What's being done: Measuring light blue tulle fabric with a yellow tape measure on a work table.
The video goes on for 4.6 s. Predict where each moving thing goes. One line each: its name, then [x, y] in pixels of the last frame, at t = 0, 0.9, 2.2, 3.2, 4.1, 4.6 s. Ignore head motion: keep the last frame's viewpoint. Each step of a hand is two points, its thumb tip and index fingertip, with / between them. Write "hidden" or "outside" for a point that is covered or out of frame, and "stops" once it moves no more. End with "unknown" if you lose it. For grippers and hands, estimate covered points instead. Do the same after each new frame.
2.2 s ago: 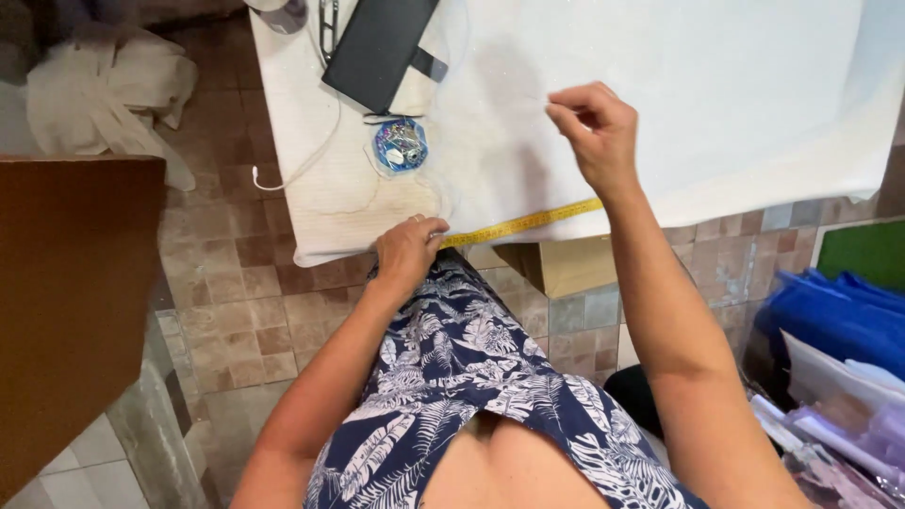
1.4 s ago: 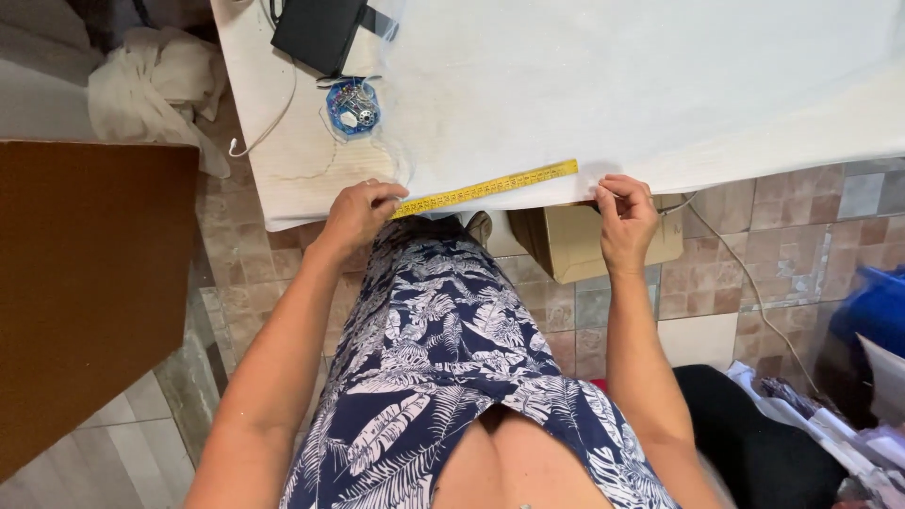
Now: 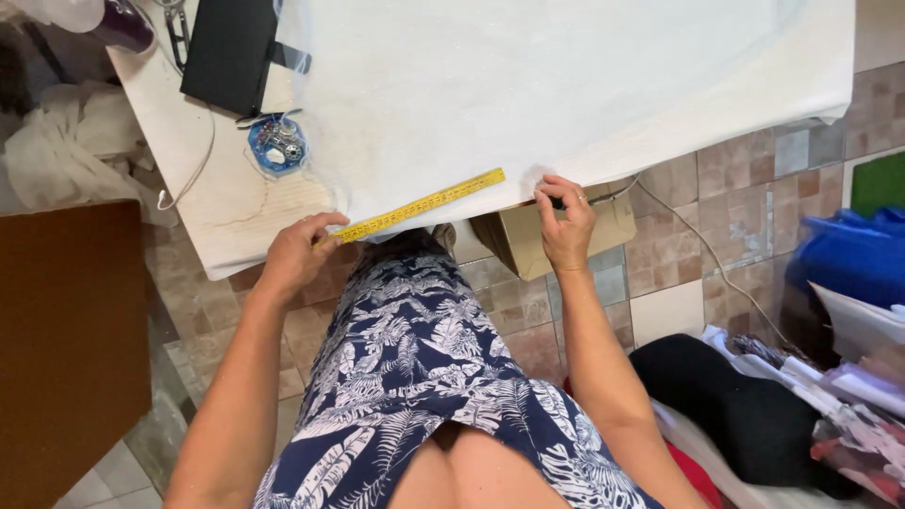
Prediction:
yellow tape measure: [420, 206] [419, 205] [387, 216] [405, 202] stops
light blue tulle fabric: [537, 85] [537, 85] [532, 67] [546, 73] [544, 68] [545, 63]
sewing pin: [537, 188] [518, 191] [538, 178] [549, 162] stops
left hand: [337, 243]/[346, 222] [336, 240]/[346, 221] [485, 199]/[487, 184] [500, 185]/[502, 172] stops
right hand: [538, 190]/[541, 191] [519, 192]/[520, 189] [523, 186]/[529, 192] [525, 181]/[530, 186] [520, 173]/[526, 178] [520, 175]/[526, 182]

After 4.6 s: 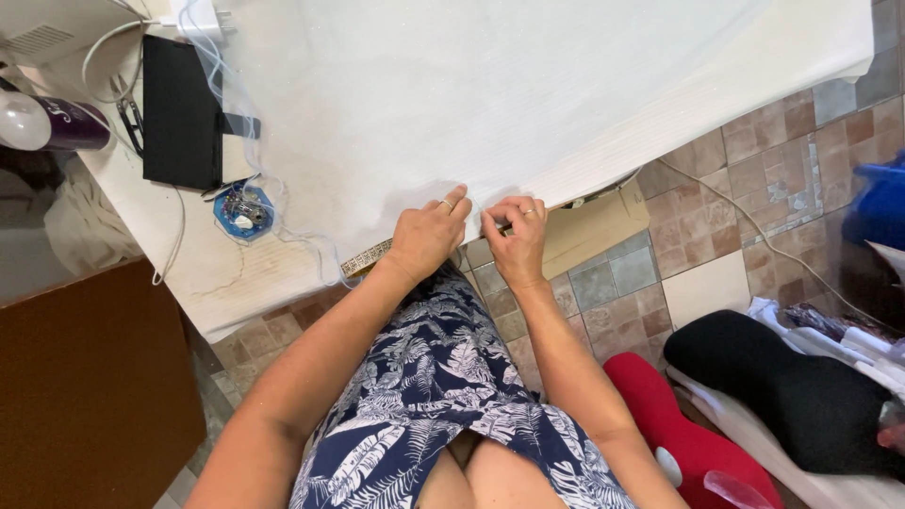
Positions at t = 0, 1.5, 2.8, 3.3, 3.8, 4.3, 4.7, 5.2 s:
yellow tape measure: [366, 257] [365, 259] hidden [327, 294] [355, 287] [318, 285] [281, 283] [303, 143]
light blue tulle fabric: [488, 92] [485, 88] outside outside outside outside outside outside
left hand: [460, 220]/[464, 206] [460, 223]/[464, 208] [314, 291]/[286, 278] [337, 253]/[319, 276] [351, 258]/[345, 266] [395, 311]/[387, 314] [305, 217]/[283, 202] [303, 72]/[293, 78]
right hand: [483, 210]/[489, 217] [472, 200]/[482, 205] [690, 119]/[705, 117] outside outside [896, 53]/[893, 72] [771, 11]/outside [349, 105]/[328, 73]

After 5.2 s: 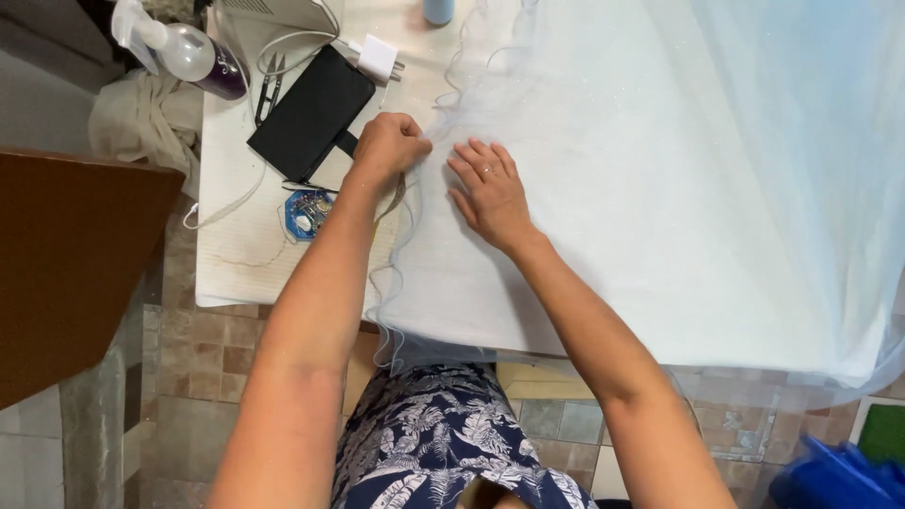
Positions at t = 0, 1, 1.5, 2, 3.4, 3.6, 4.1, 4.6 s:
yellow tape measure: [394, 195] [289, 322] [308, 371] [354, 284] [360, 280] [360, 282] stops
light blue tulle fabric: [658, 184] [590, 230] stops
left hand: [431, 147]/[420, 145] [269, 387]/[277, 382] [226, 402]/[249, 383] [319, 326]/[320, 318] [312, 328]/[313, 325] [314, 327]/[315, 323] [308, 320]/[302, 326] [304, 304]/[293, 300]
right hand: [450, 190]/[450, 160] [282, 399]/[267, 381] [417, 328]/[403, 316] [334, 210]/[326, 201] [290, 212]/[298, 212] [302, 207]/[303, 203] [372, 145]/[370, 133] [370, 202]/[342, 196]

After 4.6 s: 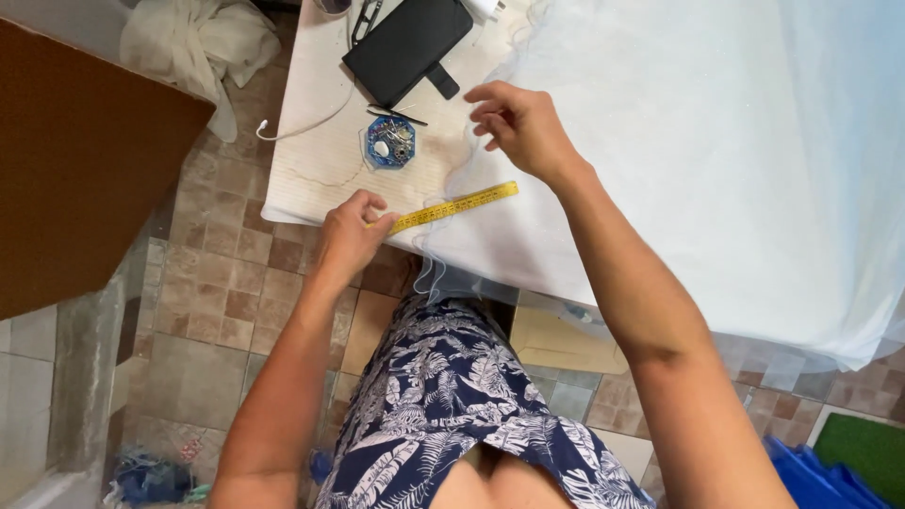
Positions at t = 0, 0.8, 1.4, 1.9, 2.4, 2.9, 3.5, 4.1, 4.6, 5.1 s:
yellow tape measure: [452, 208] [411, 198] [429, 228] [552, 224] [540, 221] [524, 222] [527, 219] [523, 220] stops
left hand: [395, 216]/[382, 212] [337, 156]/[295, 147] [347, 238]/[350, 232] [463, 201]/[464, 197] [457, 197]/[454, 188] [442, 203]/[439, 193] [453, 199]/[447, 191] [448, 198]/[444, 191] stops
right hand: [492, 115]/[468, 105] [536, 170]/[519, 164] [523, 222]/[523, 216] [648, 252]/[655, 250] [625, 245]/[632, 243] [605, 243]/[612, 240] [603, 245]/[610, 242] [598, 245]/[605, 244] [598, 244]/[605, 244] [666, 271]/[665, 254]

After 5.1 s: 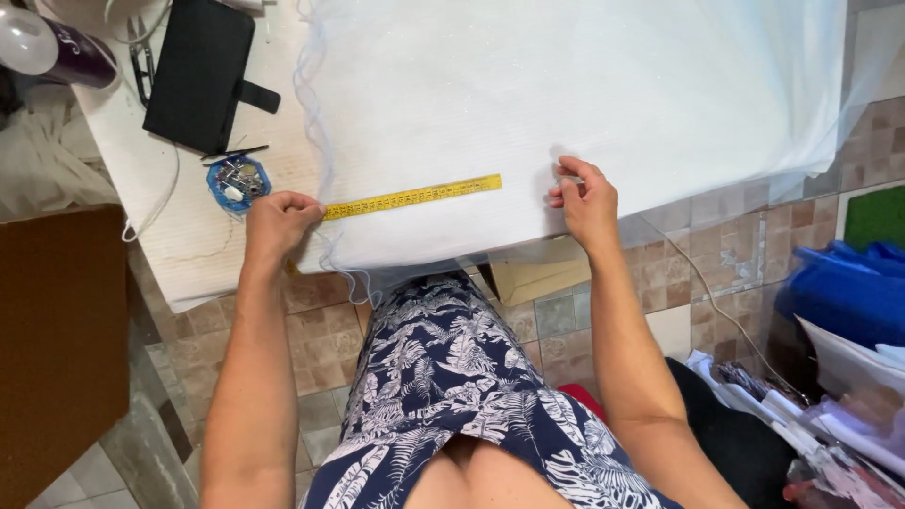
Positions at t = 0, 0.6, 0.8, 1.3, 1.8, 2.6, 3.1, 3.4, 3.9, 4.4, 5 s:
yellow tape measure: [410, 197] [410, 197] [410, 196] [411, 198] [411, 197] [412, 198] [411, 198] [411, 197] [409, 199] [396, 203] [387, 89]
sewing pin: hidden [523, 201] [511, 201] [505, 191] [502, 197] [501, 196] [499, 195] [495, 193] hidden hidden [503, 184]
left hand: [324, 211]/[318, 205] [323, 210]/[319, 205] [323, 211]/[319, 206] [322, 211]/[318, 206] [323, 211]/[319, 206] [323, 212]/[319, 208] [322, 211]/[320, 207] [322, 212]/[320, 207] [321, 211]/[319, 208] [315, 228]/[307, 221] [297, 87]/[291, 85]
right hand: [567, 181]/[561, 163] [534, 194]/[527, 186] [520, 197]/[531, 171] [512, 198]/[509, 190] [509, 203]/[511, 199] [508, 203]/[509, 197] [507, 199]/[509, 194] [502, 196]/[507, 192] [502, 194]/[524, 198] [474, 190]/[482, 179] [491, 97]/[497, 87]

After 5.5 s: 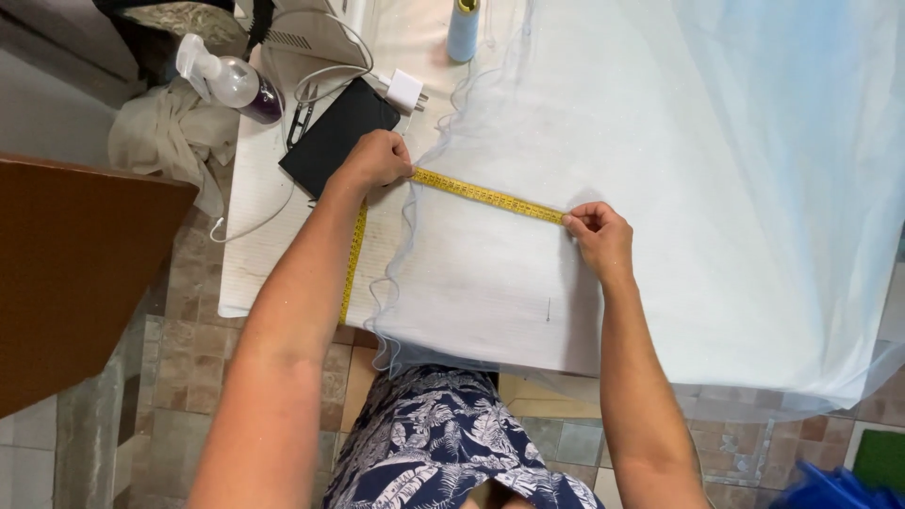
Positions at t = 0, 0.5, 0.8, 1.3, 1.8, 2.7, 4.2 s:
left hand: [409, 175]/[409, 170] [414, 170]/[425, 161] [422, 170]/[422, 165] [416, 167]/[418, 153] [417, 165]/[416, 158] [409, 164]/[415, 158] [414, 162]/[417, 150]
right hand: [563, 221]/[571, 215] [564, 218]/[574, 216] [565, 218]/[575, 215] [565, 213]/[577, 213] [562, 210]/[575, 216] [331, 227]/[341, 234] [340, 218]/[343, 211]

